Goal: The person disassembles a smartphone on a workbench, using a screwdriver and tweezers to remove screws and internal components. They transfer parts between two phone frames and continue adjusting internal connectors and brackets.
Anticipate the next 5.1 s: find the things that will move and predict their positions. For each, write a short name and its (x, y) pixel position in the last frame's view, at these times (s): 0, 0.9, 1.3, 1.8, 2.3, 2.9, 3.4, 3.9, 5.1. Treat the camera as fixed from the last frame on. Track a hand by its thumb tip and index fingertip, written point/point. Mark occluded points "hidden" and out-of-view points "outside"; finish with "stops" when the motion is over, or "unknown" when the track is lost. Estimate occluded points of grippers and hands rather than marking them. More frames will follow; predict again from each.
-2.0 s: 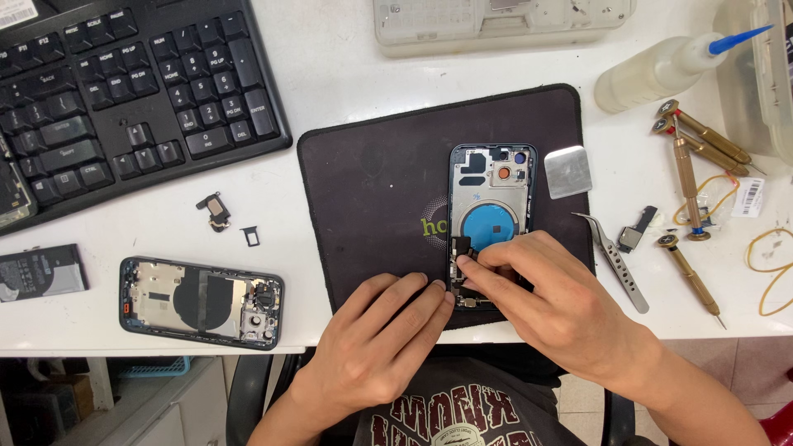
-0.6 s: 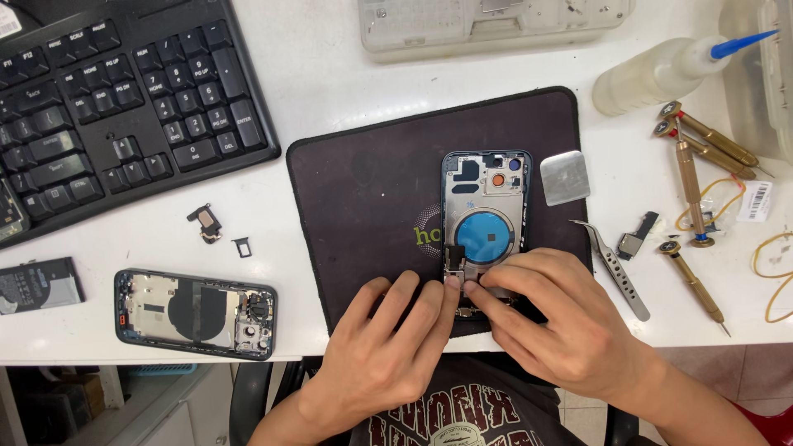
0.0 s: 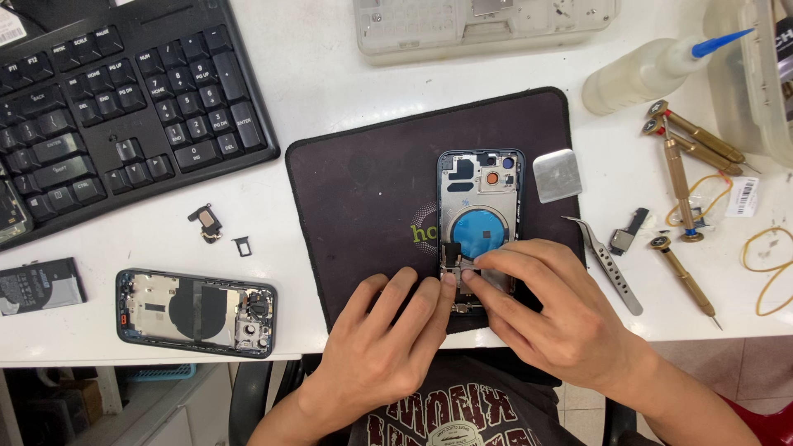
left hand: (437, 309)/(445, 278) (468, 312)/(454, 273) (464, 305)/(444, 273) (464, 294)/(438, 263) (454, 286)/(434, 263) (450, 280)/(435, 259) (451, 281)/(435, 260) (451, 281)/(436, 261) (459, 290)/(444, 265)
right hand: (488, 306)/(473, 275) (650, 264)/(662, 244) (701, 237)/(719, 218) (769, 201)/(787, 187) (768, 196)/(784, 181) (764, 196)/(776, 182) (750, 202)/(761, 187) (736, 206)/(746, 190) (770, 199)/(784, 186)

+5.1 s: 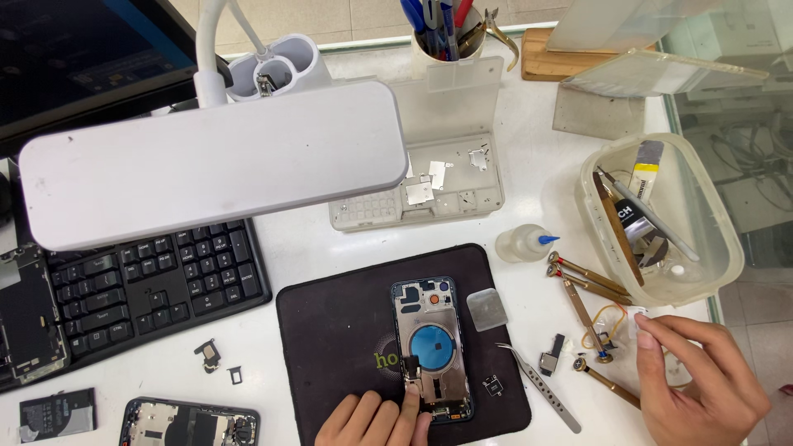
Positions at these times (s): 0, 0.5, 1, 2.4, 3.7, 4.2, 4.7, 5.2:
brass screwdriver with black band: (611, 384) (611, 384) (611, 384) (611, 384) (610, 385) (481, 257) (387, 195) (393, 205)
left hand: (426, 417)/(412, 392) (427, 418)/(413, 396) (423, 420)/(411, 394) (407, 439)/(413, 405) (419, 430)/(419, 406) (426, 442)/(420, 416) outside/(411, 418) outside/(409, 421)
right hand: (646, 327)/(649, 317) (652, 336)/(651, 321) (656, 342)/(652, 333) (662, 351)/(655, 335) (622, 417)/(619, 395) (457, 307)/(479, 287) (356, 223)/(364, 178) (359, 231)/(361, 187)

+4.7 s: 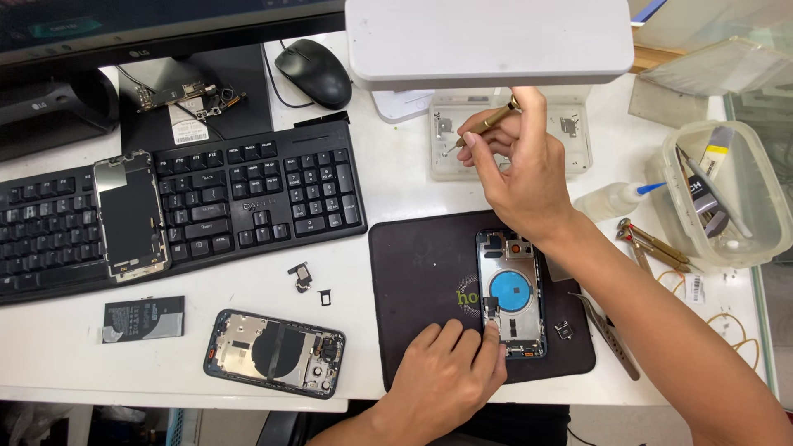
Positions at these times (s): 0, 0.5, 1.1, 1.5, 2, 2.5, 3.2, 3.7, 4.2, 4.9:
brass screwdriver with black band: (488, 123) (495, 132) (590, 374) (590, 380) (607, 390) (603, 401) (649, 399) (682, 400) (637, 391) (620, 392)
right hand: (474, 136)/(503, 85) (478, 142)/(505, 90) (598, 381)/(601, 367) (604, 399)/(560, 354) (621, 412)/(572, 356) (594, 410)/(550, 357) (660, 399)/(649, 380) (668, 390)/(636, 359) (605, 374)/(696, 342) (593, 375)/(660, 353)

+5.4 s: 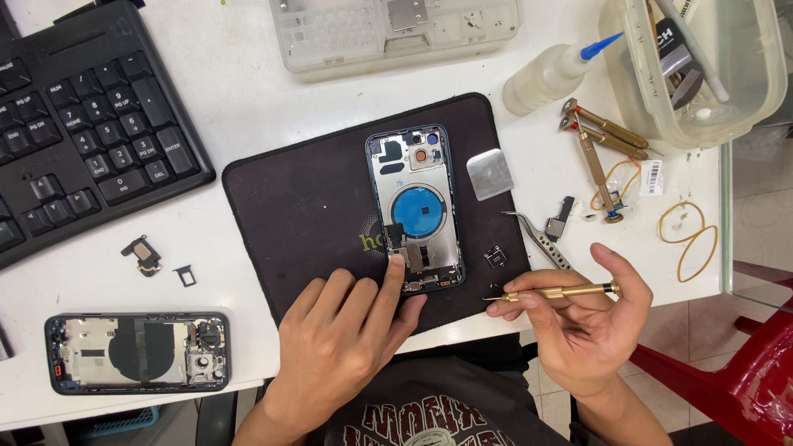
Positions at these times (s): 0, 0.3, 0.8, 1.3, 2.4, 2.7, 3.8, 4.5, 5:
brass screwdriver with black band: (558, 292) (557, 290) (505, 301) (477, 288) (476, 287) (485, 297) (415, 253) (364, 272) hidden
left hand: (416, 302)/(396, 263) (416, 301)/(396, 263) (414, 299)/(394, 261) (403, 297)/(395, 259) (405, 302)/(395, 260) (405, 297)/(391, 261) (410, 301)/(385, 262) (411, 305)/(379, 296) (409, 303)/(378, 301)
right hand: (534, 290)/(595, 246) (534, 290)/(595, 244) (485, 306)/(537, 265) (457, 292)/(502, 257) (456, 290)/(499, 256) (461, 291)/(521, 270) (405, 268)/(402, 223) (396, 297)/(341, 289) (394, 287)/(359, 265)

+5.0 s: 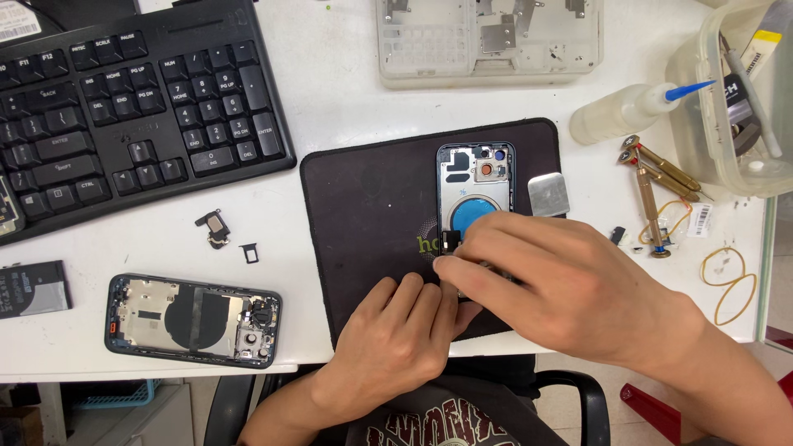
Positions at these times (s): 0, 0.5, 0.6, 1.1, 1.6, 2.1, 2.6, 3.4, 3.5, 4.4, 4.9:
brass screwdriver with black band: hidden hidden hidden hidden (686, 280) (650, 257) stops
brass screwdriver with blue band: (648, 204) (648, 204) (648, 204) (648, 204) (648, 204) (648, 204) (648, 204) (702, 221) (758, 244) (650, 313) (624, 312)
left hand: (466, 302)/(434, 296) (455, 301)/(429, 308) (449, 302)/(430, 307) (456, 303)/(435, 297) (473, 313)/(459, 267) (469, 316)/(460, 268) (471, 308)/(459, 267) (465, 308)/(459, 262) (467, 305)/(461, 260) stops
right hand: (473, 283)/(449, 256) (492, 279)/(462, 251) (483, 290)/(454, 253) (490, 294)/(442, 249) (668, 284)/(668, 269) (641, 284)/(651, 274) (685, 286)/(698, 276) (677, 244)/(701, 241) (682, 257)/(710, 256) (611, 297)/(715, 283) (601, 312)/(691, 281)

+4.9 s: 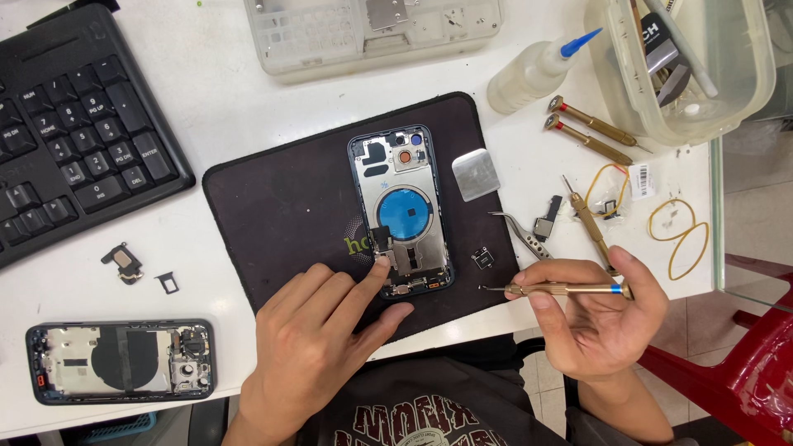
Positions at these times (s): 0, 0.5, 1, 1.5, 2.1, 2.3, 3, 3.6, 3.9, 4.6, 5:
brass screwdriver with blue band: (564, 289) (566, 282) (454, 281) (454, 276) (470, 293) (442, 287) (434, 280) (458, 262) (445, 253) stops
left hand: (402, 306)/(384, 260) (396, 301)/(379, 260) (386, 305)/(373, 262) (382, 304)/(375, 261) (393, 307)/(375, 260) (391, 308)/(375, 260) (388, 311)/(369, 263) (389, 310)/(368, 264) (380, 304)/(368, 264) stops
right hand: (539, 291)/(614, 250) (540, 285)/(617, 233) (433, 288)/(477, 224) (434, 286)/(476, 218) (445, 296)/(485, 243) (435, 289)/(443, 263) (424, 284)/(418, 253) (450, 273)/(475, 204) (437, 259)/(456, 190) (440, 258)/(463, 191) (435, 256)/(454, 187)

